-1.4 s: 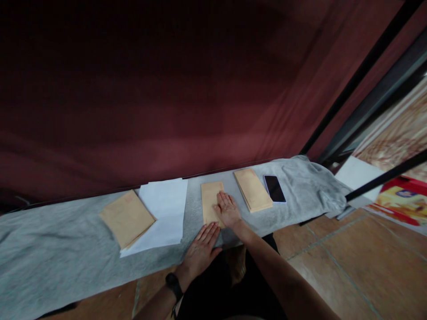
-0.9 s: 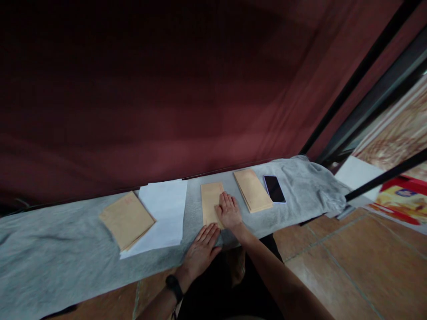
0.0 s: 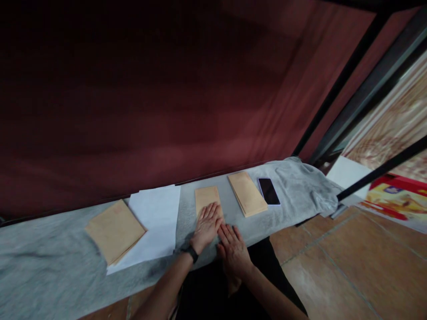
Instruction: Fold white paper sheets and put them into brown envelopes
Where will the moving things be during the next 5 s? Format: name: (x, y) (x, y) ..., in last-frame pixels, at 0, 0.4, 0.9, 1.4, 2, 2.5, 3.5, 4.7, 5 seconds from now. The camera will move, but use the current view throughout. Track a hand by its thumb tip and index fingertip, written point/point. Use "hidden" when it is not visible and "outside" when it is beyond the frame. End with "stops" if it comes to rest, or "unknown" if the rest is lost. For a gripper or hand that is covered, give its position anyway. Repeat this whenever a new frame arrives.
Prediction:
left hand: (219, 220)/(220, 208) (219, 208)/(219, 197) (213, 226)/(210, 210) (203, 244)/(200, 228) (207, 251)/(206, 235) (222, 226)/(218, 214) (218, 213)/(211, 202) (207, 233)/(204, 235) (213, 233)/(209, 232)
right hand: (219, 246)/(217, 230) (219, 245)/(214, 231) (220, 245)/(218, 229) (223, 248)/(224, 231) (213, 249)/(214, 232) (218, 250)/(219, 234) (217, 251)/(218, 232) (220, 250)/(219, 233) (235, 236)/(231, 227)

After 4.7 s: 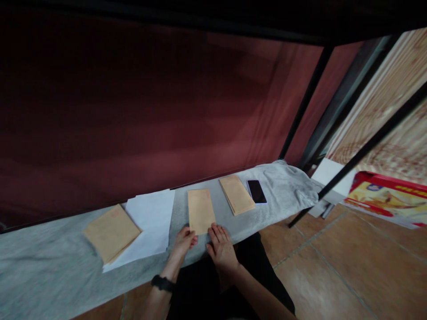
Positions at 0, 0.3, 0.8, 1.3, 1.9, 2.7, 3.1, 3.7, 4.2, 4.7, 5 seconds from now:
brown envelope: (201, 211) (203, 209) (216, 214) (224, 195) (237, 193) stops
white paper sheet: (149, 223) (149, 223) (149, 223) (149, 223) (149, 223) (149, 223) (149, 223) (149, 223) (148, 225) (158, 225) (185, 226)
left hand: (198, 230)/(195, 232) (202, 227)/(200, 229) (214, 235)/(213, 237) (204, 229)/(204, 231) (201, 236)/(201, 237) (189, 243)/(193, 242) (167, 252)/(163, 243) (164, 247)/(164, 244) (158, 248)/(163, 247) (179, 238)/(181, 241) (211, 232)/(215, 233)
right hand: (210, 245)/(209, 229) (224, 231)/(221, 225) (221, 226)/(220, 231) (229, 214)/(230, 221) (241, 204)/(242, 210) (244, 207)/(243, 213) (241, 210)/(241, 217) (238, 214)/(239, 219) (238, 214)/(239, 220) (238, 216)/(239, 219) (237, 222)/(237, 220)

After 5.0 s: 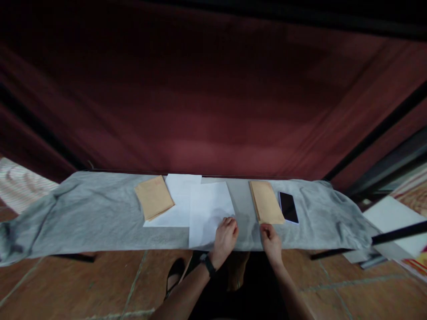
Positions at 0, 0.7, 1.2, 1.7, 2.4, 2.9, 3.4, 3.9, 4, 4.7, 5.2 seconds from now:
white paper sheet: (211, 213) (219, 211) (224, 208) stops
left hand: (234, 228)/(238, 231) (223, 241)/(229, 230) (226, 235)/(235, 225) (217, 236)/(228, 229) (219, 236)/(231, 234) (229, 214)/(230, 202) (220, 194)/(222, 186) (218, 190)/(213, 182) (218, 190)/(213, 182) (224, 217)/(225, 205) (216, 223)/(212, 210)
right hand: (262, 229)/(261, 227) (242, 220)/(241, 220) (235, 217)/(235, 208) (230, 217)/(231, 208) (228, 214)/(229, 204) (226, 217)/(228, 204) (224, 194)/(225, 188) (234, 191)/(241, 185) (235, 194)/(241, 188) (225, 215)/(227, 203) (235, 220)/(242, 209)

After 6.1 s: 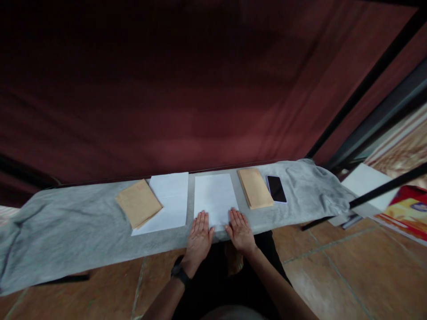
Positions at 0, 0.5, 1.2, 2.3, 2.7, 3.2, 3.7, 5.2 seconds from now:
left hand: (212, 229)/(208, 215) (212, 222)/(211, 209) (206, 206)/(201, 195) (206, 185)/(200, 178) (204, 187)/(203, 180) (210, 232)/(210, 218) (202, 234)/(209, 223) (199, 212)/(198, 204)
right hand: (227, 226)/(230, 212) (225, 217)/(225, 206) (223, 207)/(227, 196) (221, 183)/(226, 175) (225, 203)/(226, 192) (233, 224)/(232, 210) (236, 230)/(236, 216) (238, 208)/(236, 209)

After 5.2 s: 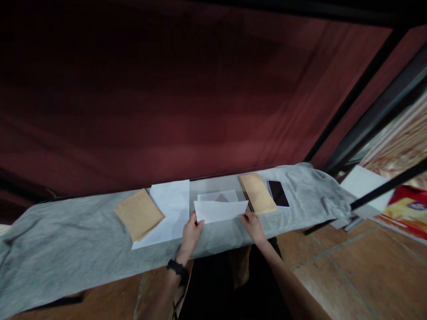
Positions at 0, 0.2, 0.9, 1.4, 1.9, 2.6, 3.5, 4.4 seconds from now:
left hand: (202, 221)/(201, 212) (202, 220)/(198, 209) (201, 223)/(201, 208) (218, 215)/(219, 203) (215, 209)/(208, 200) (214, 209)/(210, 200) (215, 222)/(212, 210) (224, 209)/(220, 200)
right hand: (242, 215)/(239, 216) (241, 214)/(240, 215) (241, 216)/(240, 207) (218, 209)/(216, 202) (225, 205)/(231, 195) (220, 216)/(220, 205) (229, 220)/(235, 207) (231, 220)/(234, 208)

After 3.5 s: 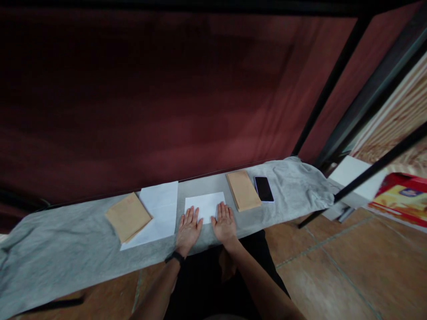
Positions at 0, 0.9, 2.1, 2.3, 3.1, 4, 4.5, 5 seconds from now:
white paper sheet: (205, 209) (205, 209) (205, 209) (205, 209) (205, 209) (204, 208) (208, 196) hidden
left hand: (201, 221)/(198, 209) (209, 207)/(207, 199) (191, 211)/(189, 201) (187, 217)/(186, 204) (195, 227)/(188, 217) (189, 216)/(189, 215) (188, 209)/(187, 204) unknown
right hand: (214, 217)/(219, 205) (216, 218)/(219, 206) (213, 208)/(219, 197) (216, 213)/(220, 201) (215, 228)/(221, 213) (217, 229)/(220, 213) (215, 203)/(209, 200) (221, 218)/(214, 221)

